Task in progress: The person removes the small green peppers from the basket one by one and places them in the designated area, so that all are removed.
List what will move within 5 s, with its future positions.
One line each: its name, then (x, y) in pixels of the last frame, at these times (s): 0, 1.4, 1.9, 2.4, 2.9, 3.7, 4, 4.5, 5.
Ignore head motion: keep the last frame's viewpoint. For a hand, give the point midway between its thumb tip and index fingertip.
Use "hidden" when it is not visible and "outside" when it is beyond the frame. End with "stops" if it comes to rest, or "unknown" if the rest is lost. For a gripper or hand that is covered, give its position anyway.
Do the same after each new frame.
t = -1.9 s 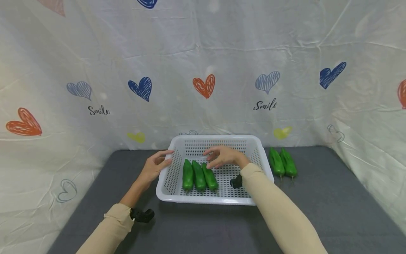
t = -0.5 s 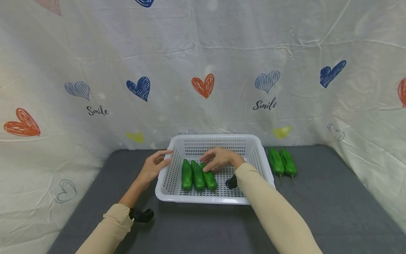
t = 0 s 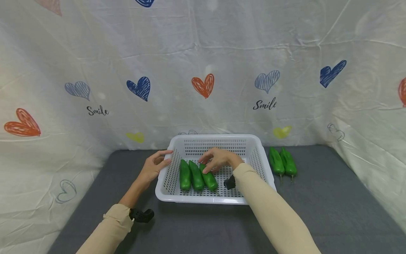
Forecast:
small green pepper: (209, 178) (211, 163) (215, 151) (226, 145) (241, 142) (269, 140) (279, 142) (297, 147) (301, 155)
right hand: (200, 169) (204, 151) (209, 139) (222, 132) (238, 130) (267, 127) (277, 129) (294, 134) (299, 144)

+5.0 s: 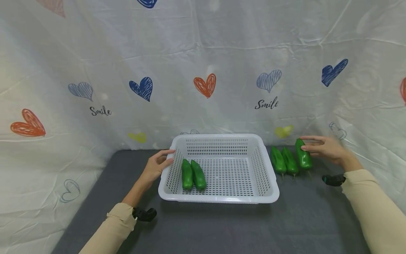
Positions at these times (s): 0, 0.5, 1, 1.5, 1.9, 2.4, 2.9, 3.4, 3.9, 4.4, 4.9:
right hand: (300, 143) (300, 148) (299, 150) (298, 151) (300, 146) (293, 139) (276, 131) (253, 126) (231, 125) (208, 130) (194, 143)

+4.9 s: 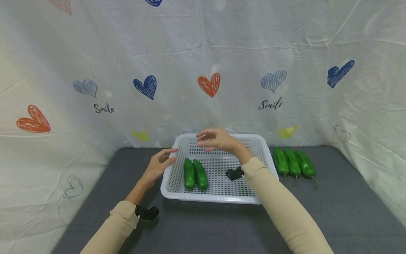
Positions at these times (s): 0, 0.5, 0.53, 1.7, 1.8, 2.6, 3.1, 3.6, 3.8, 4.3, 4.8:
small green pepper: (201, 174) (201, 174) (201, 174) (202, 175) (202, 175) (204, 169) (205, 162) (210, 156) (212, 155) (219, 151) (232, 150)
right hand: (196, 142) (192, 151) (192, 152) (192, 165) (193, 165) (196, 156) (199, 150) (204, 143) (206, 141) (213, 137) (225, 135)

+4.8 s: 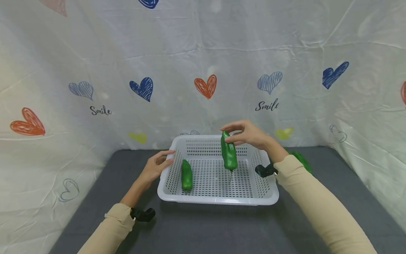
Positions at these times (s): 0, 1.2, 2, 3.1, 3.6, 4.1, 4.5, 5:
small green pepper: (228, 151) (279, 146) (306, 153) (318, 161) (315, 166) stops
right hand: (222, 136) (273, 130) (302, 137) (317, 147) (312, 152) (311, 154) (313, 151) (318, 147)

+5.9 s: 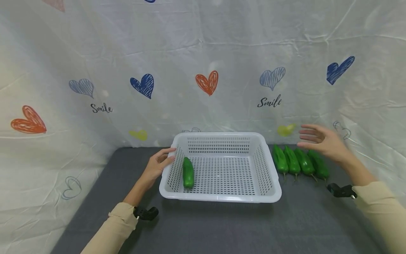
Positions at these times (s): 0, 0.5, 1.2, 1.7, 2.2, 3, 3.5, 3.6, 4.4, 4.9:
small green pepper: (188, 173) (188, 173) (188, 173) (188, 173) (188, 173) (188, 173) (188, 173) (189, 173) (190, 168) (194, 160)
right hand: (299, 135) (278, 130) (244, 125) (220, 131) (200, 142) (186, 157) (183, 164) (183, 164) (186, 155) (189, 147)

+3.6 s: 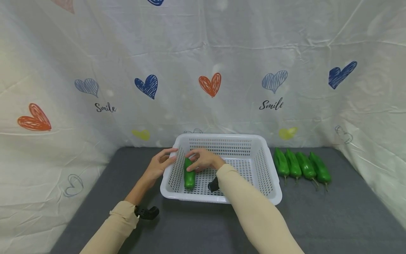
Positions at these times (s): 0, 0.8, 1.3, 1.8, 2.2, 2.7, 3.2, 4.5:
small green pepper: (190, 174) (191, 169) (195, 161) (200, 155) (207, 152) (221, 149) (232, 148) (278, 140)
right hand: (184, 164) (187, 155) (191, 148) (195, 142) (203, 138) (217, 135) (229, 133) (278, 125)

